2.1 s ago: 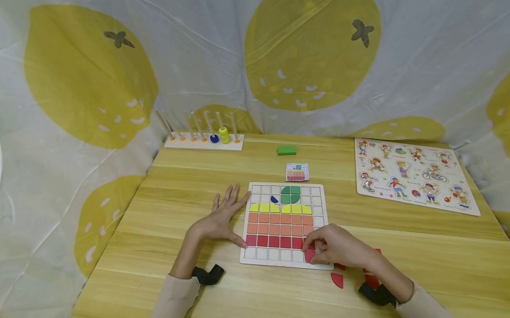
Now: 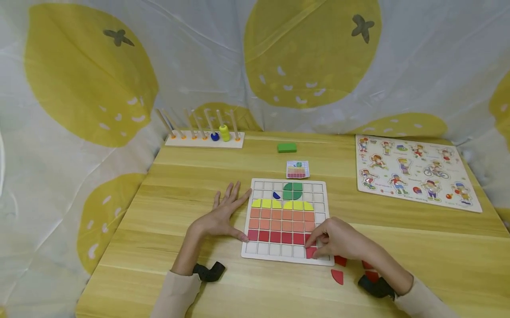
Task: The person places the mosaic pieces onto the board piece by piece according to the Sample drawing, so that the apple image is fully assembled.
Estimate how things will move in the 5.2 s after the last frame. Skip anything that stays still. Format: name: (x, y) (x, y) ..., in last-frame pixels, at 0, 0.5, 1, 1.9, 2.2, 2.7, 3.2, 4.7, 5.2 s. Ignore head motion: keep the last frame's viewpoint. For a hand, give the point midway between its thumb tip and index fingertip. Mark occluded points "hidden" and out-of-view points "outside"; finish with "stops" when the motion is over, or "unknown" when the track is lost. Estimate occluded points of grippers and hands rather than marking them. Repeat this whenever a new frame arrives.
red square mosaic piece: hidden hidden hidden (369, 245) (353, 234) (298, 242) stops
red square mosaic piece: (340, 261) (340, 261) (340, 261) (340, 261) (340, 261) (340, 261) (340, 261) (340, 258) (342, 247)
right hand: (304, 255) (306, 248) (311, 244) (367, 248) (349, 240) (297, 245) (293, 245) (337, 261) (339, 251)

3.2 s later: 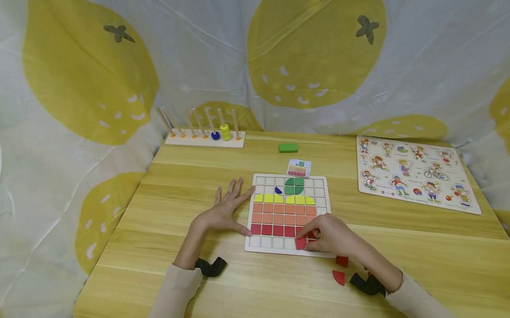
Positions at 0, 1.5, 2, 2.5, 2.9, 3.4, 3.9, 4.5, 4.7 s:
red square mosaic piece: (342, 261) (342, 259) (344, 248) (295, 241) (289, 245) stops
red square mosaic piece: (370, 265) (370, 265) (370, 265) (370, 265) (370, 265) (370, 265) (370, 265) (360, 248) (359, 244)
right hand: (295, 245) (339, 262) (341, 252) (294, 245) (284, 247) (283, 246) (329, 237) (356, 250) (355, 247)

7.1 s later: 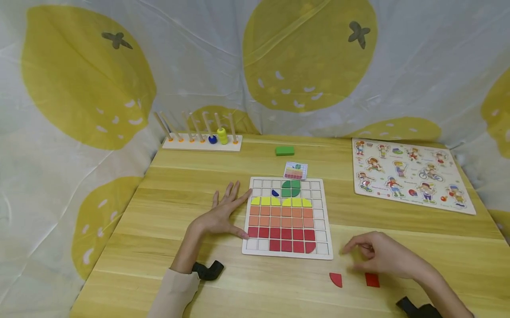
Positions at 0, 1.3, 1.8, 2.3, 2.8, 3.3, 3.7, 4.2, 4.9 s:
red square mosaic piece: (372, 280) (286, 239) (266, 242) stops
red quarter-circle mosaic piece: (336, 279) (336, 279) (336, 279) (336, 279) (336, 279) (336, 279) (336, 280) (333, 271) (268, 244)
right hand: (341, 262) (284, 244) (260, 246) (256, 249) (274, 243) (333, 281) (329, 284) (328, 273) (266, 247)

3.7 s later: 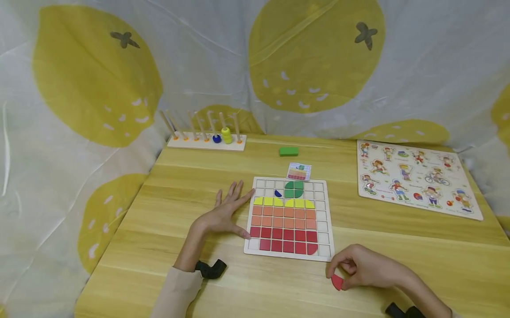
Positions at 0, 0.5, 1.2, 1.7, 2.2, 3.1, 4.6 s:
red quarter-circle mosaic piece: (337, 282) (334, 273) (270, 244) (255, 246) (255, 246) (252, 244) hidden
right hand: (330, 286) (330, 275) (268, 247) (251, 247) (248, 251) (248, 247) unknown

